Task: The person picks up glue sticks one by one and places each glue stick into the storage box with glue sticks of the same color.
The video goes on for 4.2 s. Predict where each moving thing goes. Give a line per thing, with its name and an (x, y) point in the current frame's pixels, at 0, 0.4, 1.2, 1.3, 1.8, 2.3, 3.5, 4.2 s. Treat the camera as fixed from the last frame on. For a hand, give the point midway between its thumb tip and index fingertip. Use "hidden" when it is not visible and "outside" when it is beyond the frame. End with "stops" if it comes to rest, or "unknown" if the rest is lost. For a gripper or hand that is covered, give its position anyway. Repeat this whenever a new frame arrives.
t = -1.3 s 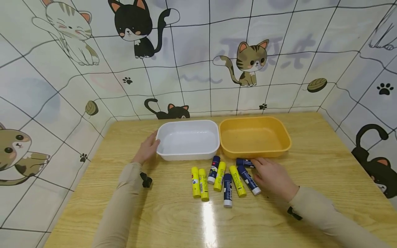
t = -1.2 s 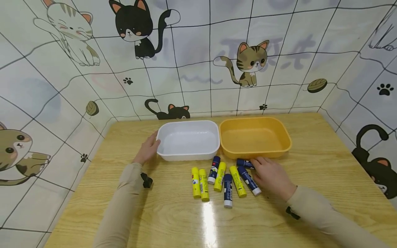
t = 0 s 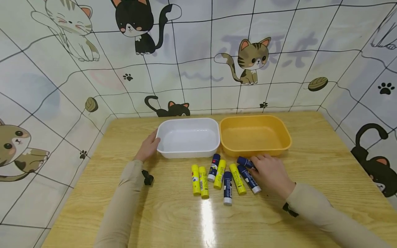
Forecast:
dark blue glue stick: (246, 163) (245, 161) (243, 156) (243, 153) (242, 139) (246, 129) (254, 135) (257, 135)
right hand: (254, 167) (251, 166) (245, 158) (245, 155) (244, 139) (249, 127) (262, 136) (254, 158)

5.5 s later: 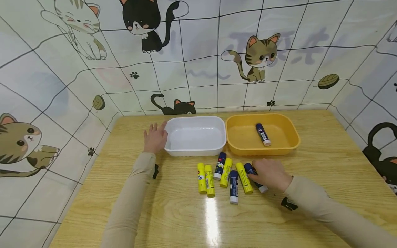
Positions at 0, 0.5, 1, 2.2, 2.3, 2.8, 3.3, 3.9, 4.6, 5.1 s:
dark blue glue stick: (254, 176) (255, 176) (255, 177) (264, 170) (264, 165) (263, 147) (255, 132) (254, 128) (256, 133) (264, 131)
right hand: (255, 176) (255, 176) (255, 176) (263, 168) (264, 163) (263, 147) (257, 132) (253, 126) (257, 131) (255, 126)

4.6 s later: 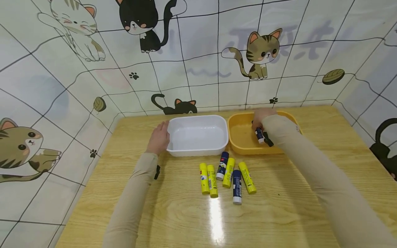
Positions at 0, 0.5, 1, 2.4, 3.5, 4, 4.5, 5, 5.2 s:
dark blue glue stick: (259, 133) (267, 131) stops
yellow glue stick: (247, 178) (247, 178) (247, 178) (247, 176) (249, 170) (244, 161) (235, 158) (224, 151) (222, 148)
right hand: (259, 129) (257, 125) (246, 146) (247, 175) (248, 168) (244, 160) (235, 157) (225, 150) (222, 146)

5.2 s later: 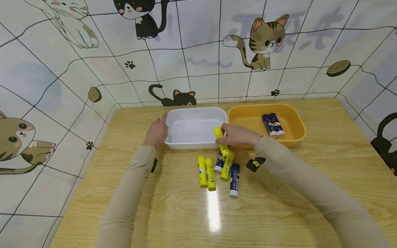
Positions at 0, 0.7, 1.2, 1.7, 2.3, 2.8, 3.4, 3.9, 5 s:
yellow glue stick: (221, 141) (213, 129) (213, 124) (216, 131) (214, 130) (220, 128) stops
right hand: (222, 139) (213, 127) (213, 124) (215, 124) (214, 123) (219, 124) (229, 145) (237, 160) (239, 175)

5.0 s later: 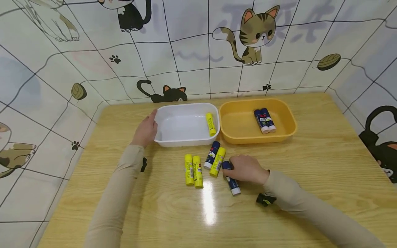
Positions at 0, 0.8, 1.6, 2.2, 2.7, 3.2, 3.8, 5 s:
dark blue glue stick: (231, 178) (237, 155) (244, 133) (246, 117) (248, 114) (253, 121) (257, 124) (260, 119)
right hand: (230, 172) (237, 150) (246, 129) (247, 114) (249, 111) (253, 119) (255, 117) (239, 135)

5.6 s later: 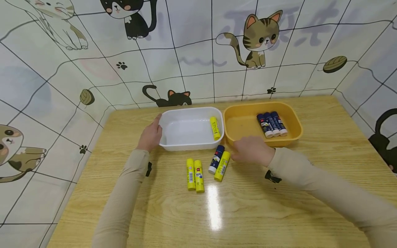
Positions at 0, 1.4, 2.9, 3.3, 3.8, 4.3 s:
yellow glue stick: (222, 166) (223, 171) (223, 170) (218, 159) (212, 144) (206, 135)
right hand: (240, 156) (223, 170) (226, 168) (223, 156) (218, 141) (211, 134)

